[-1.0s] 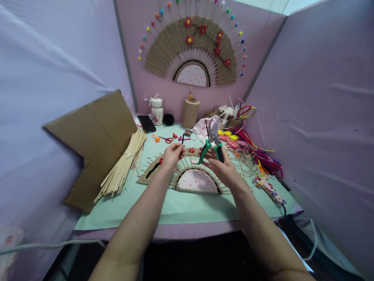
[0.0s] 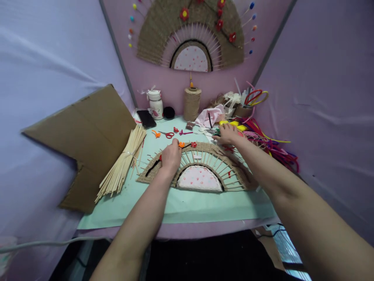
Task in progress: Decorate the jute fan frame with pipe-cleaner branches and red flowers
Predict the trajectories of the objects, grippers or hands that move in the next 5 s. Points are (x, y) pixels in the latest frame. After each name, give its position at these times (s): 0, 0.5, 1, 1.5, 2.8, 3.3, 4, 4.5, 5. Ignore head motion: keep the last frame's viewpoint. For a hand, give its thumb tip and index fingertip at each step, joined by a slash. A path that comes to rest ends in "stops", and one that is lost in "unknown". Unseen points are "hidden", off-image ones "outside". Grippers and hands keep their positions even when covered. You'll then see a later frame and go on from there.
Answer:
short black pipe-cleaner piece: (185, 146) (184, 147) (183, 148) (180, 150) (182, 147) (186, 143) (176, 152) (179, 151) (180, 150)
left hand: (178, 148)/(179, 144) (181, 146)/(181, 145) (180, 146)/(182, 145) (173, 148)/(178, 147) (181, 148)/(180, 150) (184, 145)/(187, 144) (171, 150)/(175, 150) (175, 157)/(178, 152) (176, 158)/(177, 154)
right hand: (212, 135)/(216, 127) (186, 145)/(187, 147) (186, 145)/(186, 148) (185, 145)/(185, 148) (185, 145)/(187, 148) (188, 142)/(187, 146) (183, 148)/(184, 151) (183, 148)/(184, 152) (187, 152)/(184, 153)

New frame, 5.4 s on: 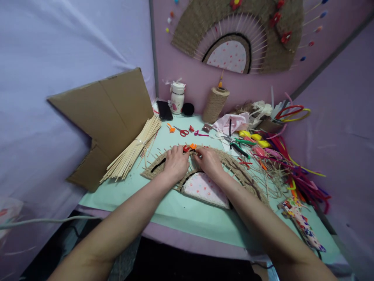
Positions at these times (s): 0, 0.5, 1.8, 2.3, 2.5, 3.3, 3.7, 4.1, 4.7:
left hand: (187, 159)/(188, 155) (187, 159)/(188, 154) (187, 161)/(189, 155) (189, 162)/(188, 154) (189, 162)/(187, 154) (190, 162)/(187, 155) (190, 161)/(188, 155) (193, 165)/(192, 157) (190, 162)/(189, 152)

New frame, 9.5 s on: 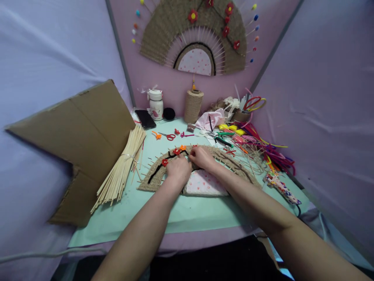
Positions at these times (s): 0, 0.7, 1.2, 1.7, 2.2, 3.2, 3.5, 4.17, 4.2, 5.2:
short black pipe-cleaner piece: (185, 152) (185, 152) (186, 153) (188, 152) (199, 154) (193, 157) (192, 154) (181, 153) (180, 154) (186, 152)
left hand: (189, 161)/(181, 158) (189, 162)/(181, 158) (189, 162)/(183, 157) (188, 158)/(186, 156) (199, 148)/(197, 153) (193, 155)/(190, 161) (190, 151)/(188, 158) (169, 150)/(174, 150) (170, 151)/(174, 151) (182, 154)/(182, 154)
right hand: (191, 156)/(191, 158) (191, 155)/(190, 157) (192, 155)/(192, 157) (193, 153)/(195, 155) (202, 156)/(202, 157) (197, 156)/(193, 157) (195, 154)/(193, 154) (189, 151)/(187, 154) stops

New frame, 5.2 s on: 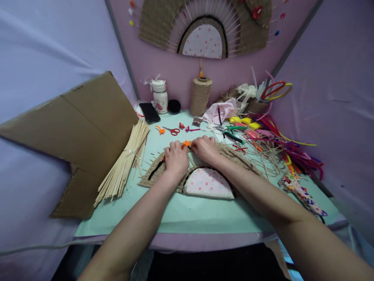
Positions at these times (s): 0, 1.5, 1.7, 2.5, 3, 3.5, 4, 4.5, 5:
left hand: (184, 151)/(185, 150) (186, 158)/(184, 154) (187, 162)/(182, 152) (189, 157)/(183, 150) (189, 158)/(183, 149) (189, 158)/(182, 149) (189, 156)/(184, 147) (191, 154)/(185, 146) (191, 153)/(184, 146)
right hand: (194, 145)/(192, 149) (193, 153)/(193, 152) (193, 152)/(193, 152) (194, 153)/(191, 149) (194, 149)/(190, 146) (195, 145)/(193, 146) stops

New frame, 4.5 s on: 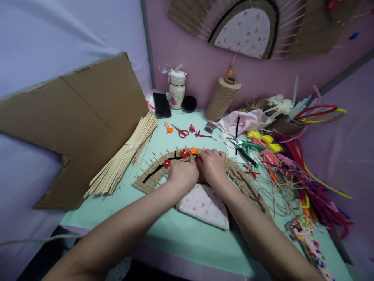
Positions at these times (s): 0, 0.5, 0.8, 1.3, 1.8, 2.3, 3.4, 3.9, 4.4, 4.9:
short black pipe-cleaner piece: (194, 156) (194, 155) (194, 155) (194, 155) (197, 156) (198, 157) (213, 172) (211, 171) stops
left hand: (194, 166)/(190, 153) (195, 165)/(189, 153) (195, 166)/(189, 153) (196, 165)/(189, 153) (197, 167)/(190, 153) (197, 165)/(193, 158) (206, 171)/(208, 174) (207, 171)/(208, 172) (209, 168)/(209, 171) (207, 167)/(210, 168)
right hand: (200, 157)/(199, 161) (199, 157)/(198, 160) (199, 157)/(198, 160) (199, 157)/(198, 160) (204, 156)/(203, 158) (201, 157)/(202, 161) (214, 174)/(214, 172) (214, 173)/(213, 176) (214, 173)/(212, 178) (218, 173)/(212, 173)

